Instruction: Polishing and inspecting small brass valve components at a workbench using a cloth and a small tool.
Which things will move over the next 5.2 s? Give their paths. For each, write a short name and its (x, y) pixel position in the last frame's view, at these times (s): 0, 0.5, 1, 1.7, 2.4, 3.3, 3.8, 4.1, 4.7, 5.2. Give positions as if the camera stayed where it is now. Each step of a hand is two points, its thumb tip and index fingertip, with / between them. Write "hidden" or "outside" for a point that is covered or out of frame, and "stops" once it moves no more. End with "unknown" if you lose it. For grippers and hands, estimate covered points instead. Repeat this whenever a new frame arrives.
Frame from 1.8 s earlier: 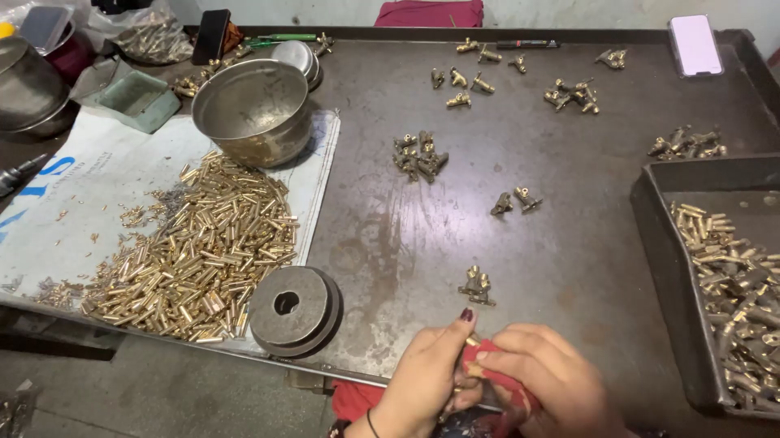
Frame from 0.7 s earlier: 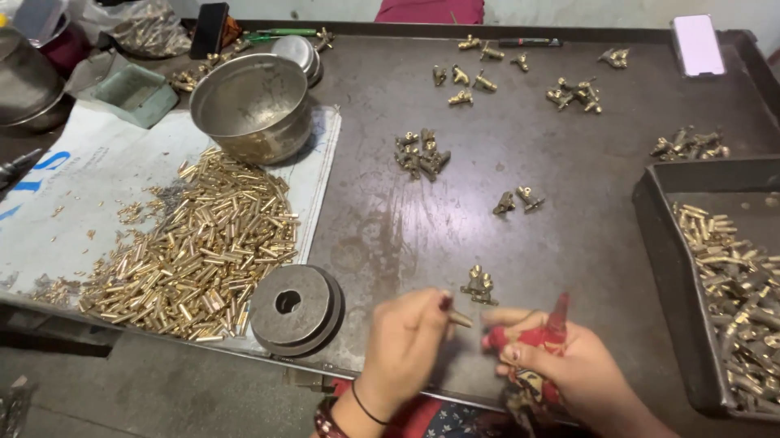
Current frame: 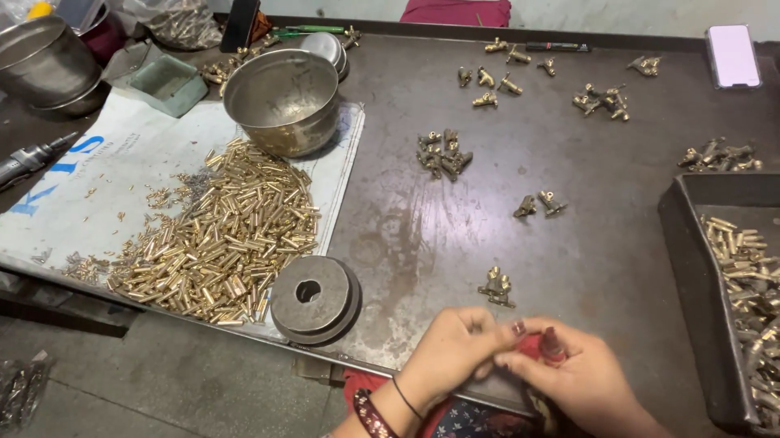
red cloth-wrapped pointed tool: (545, 348) (540, 356) (523, 358) (618, 349) (602, 381) (512, 369) (509, 394) (503, 365) (524, 402) (519, 397)
brass valve body: (487, 367) (475, 325) (497, 331) (547, 223) stops
brass valve body: (492, 282) (492, 282) (492, 282) (506, 277) hidden (455, 352) (520, 378) (518, 378) (515, 378) (506, 375)
tapered brass pin: (496, 333) (498, 341) hidden hidden (403, 289) (377, 313) stops
left hand: (511, 329)/(493, 350) (464, 301)/(466, 276) (483, 298)/(499, 288) (493, 278)/(520, 263) (402, 300)/(394, 289) (449, 340)/(459, 317) (578, 313)/(603, 333) (516, 274)/(527, 267) (554, 310)/(586, 307) (549, 342)/(588, 347)
right hand: (512, 362)/(506, 338) (516, 362)/(512, 341) (510, 361)/(509, 341) (588, 348)/(595, 326) (598, 398)/(597, 369) (493, 381)/(493, 357) (487, 382)/(483, 400) (480, 377)/(477, 380) (498, 380)/(500, 371) (489, 371)/(492, 331)

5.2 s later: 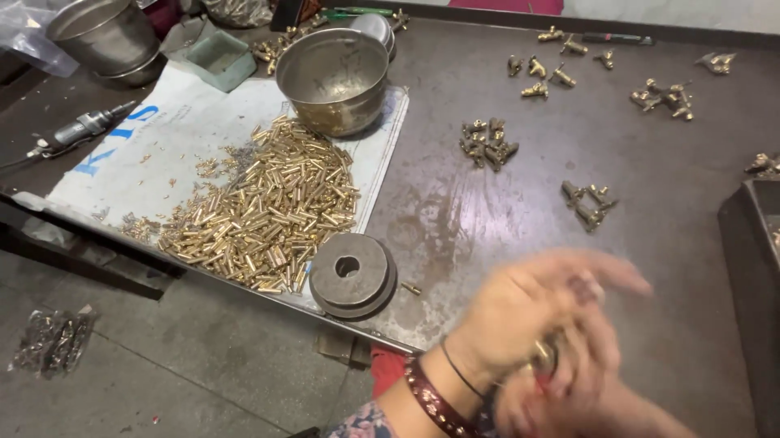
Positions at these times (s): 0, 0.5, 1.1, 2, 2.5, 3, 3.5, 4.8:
red cloth-wrapped pointed tool: (544, 383) (539, 362) (582, 383) (603, 373) (638, 341) (598, 359) (605, 336) (572, 363)
brass valve body: (544, 353) (531, 330) (372, 243) hidden hidden hidden hidden (514, 341)
tapered brass pin: (412, 288) (412, 288) (412, 288) (515, 308) (558, 317) (555, 347) hidden (528, 349)
left hand: (591, 324)/(633, 333) (554, 255)/(576, 240) (360, 166)/(405, 158) (416, 274)/(414, 273) (551, 313)/(556, 300) (568, 349)/(567, 348) (554, 331)/(557, 334) (508, 284)/(519, 266)
right hand: (514, 356)/(519, 317) (512, 373)/(516, 379) (574, 412)/(553, 417) (585, 370)/(557, 371) (641, 330)/(622, 310) (587, 355)/(593, 337) (580, 342)/(579, 329) (542, 363)/(547, 344)

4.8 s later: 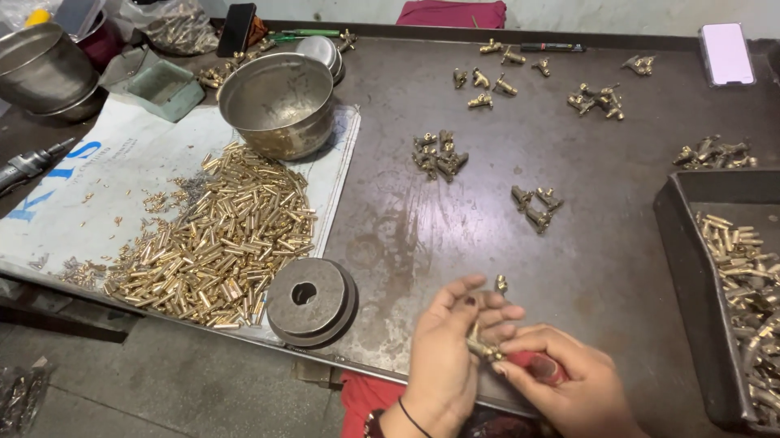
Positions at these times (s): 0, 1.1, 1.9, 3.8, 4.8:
red cloth-wrapped pointed tool: (536, 365) (590, 305) (618, 367) hidden (470, 364)
brass valve body: (481, 349) (543, 194) stops
brass valve body: (501, 287) hidden hidden hidden (447, 331)
left hand: (468, 293)/(478, 275) (529, 276)/(505, 259) (401, 311)/(393, 296) (335, 283)/(328, 260) (456, 301)/(468, 284)
right hand: (509, 369)/(511, 349) (567, 304)/(565, 291) (604, 353)/(589, 342) unknown

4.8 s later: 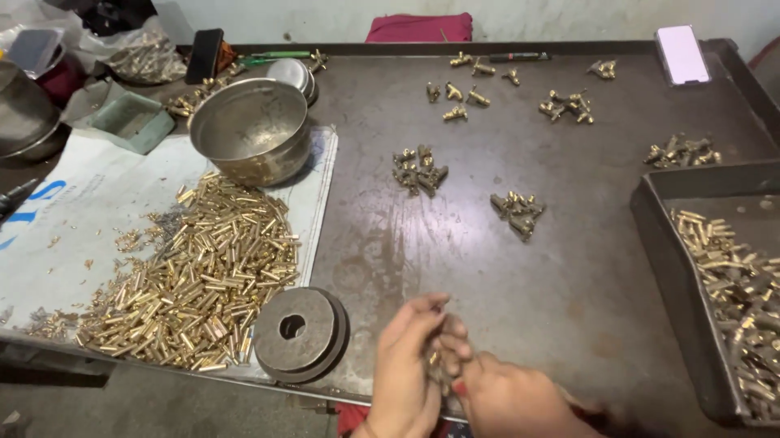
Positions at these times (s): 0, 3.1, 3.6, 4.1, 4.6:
red cloth-wrapped pointed tool: (462, 388) (455, 376) (506, 363) (480, 416) (496, 420)
brass valve body: (435, 360) (429, 312) (487, 322) (483, 373) (473, 377)
left hand: (441, 329)/(452, 309) (422, 275)/(431, 263) (468, 286)/(482, 268) (498, 322)/(538, 328) (489, 323)/(521, 317)

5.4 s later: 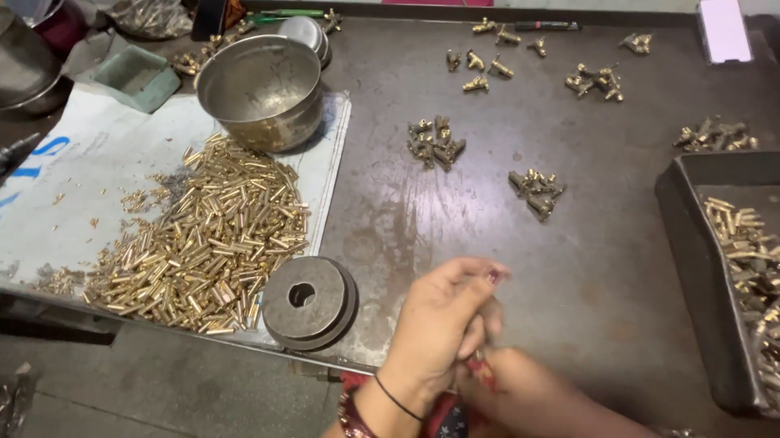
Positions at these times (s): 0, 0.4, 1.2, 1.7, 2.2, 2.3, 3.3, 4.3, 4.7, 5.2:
red cloth-wrapped pointed tool: (481, 371) (484, 366) (541, 371) (646, 421) (682, 433) (692, 436) (602, 370) (590, 347) (562, 373) (561, 369)
brass valve body: (474, 355) (426, 331) (332, 284) hidden hidden hidden (540, 363) (513, 335) (507, 332) (508, 326)
tapered brass pin: (467, 313) (467, 313) (467, 313) (467, 313) (465, 313) hidden hidden (543, 336) (521, 356) (524, 343)
left hand: (476, 273)/(488, 269) (464, 279)/(476, 266) (337, 282)/(331, 241) (425, 293)/(427, 296) (461, 319)/(459, 312) (475, 312)/(482, 290) (557, 344)/(555, 363) (525, 323)/(534, 313) (486, 317)/(495, 301) (493, 322)/(504, 305)
right hand: (475, 386)/(474, 382) (478, 378)/(489, 389) (517, 392)/(500, 395) (629, 409)/(608, 401) (726, 419)/(700, 408) (685, 421)/(662, 409) (580, 361)/(578, 347) (570, 329)/(552, 322) (543, 368)/(527, 346) (536, 363)/(540, 343)

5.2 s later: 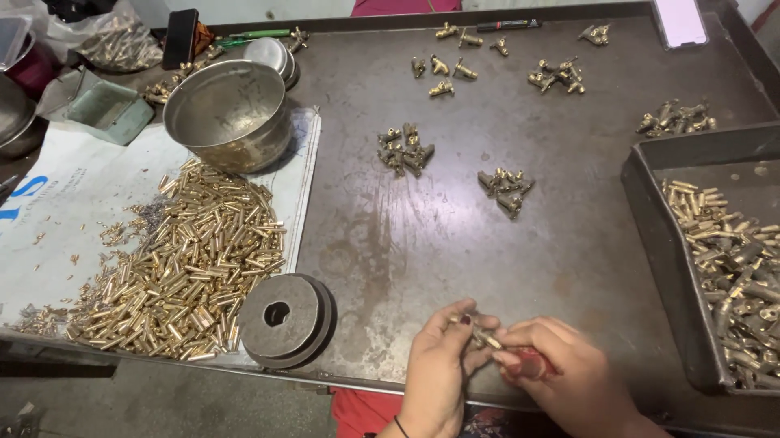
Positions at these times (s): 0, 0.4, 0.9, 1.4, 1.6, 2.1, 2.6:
red cloth-wrapped pointed tool: (528, 364) (517, 336) (583, 277) outside (768, 234) outside (588, 338)
brass valve body: (469, 326) (492, 312) (538, 210) stops
left hand: (463, 322)/(474, 305) (453, 313)/(468, 307) (471, 327)/(479, 313) (472, 327)/(488, 318) (475, 335)/(495, 331) (485, 348)/(502, 343) (498, 338)/(511, 324)
right hand: (504, 359)/(506, 339) (512, 329)/(495, 313) (578, 258)/(576, 247) outside (752, 245)/(778, 243) (772, 239)/(766, 228) (567, 313)/(554, 318)

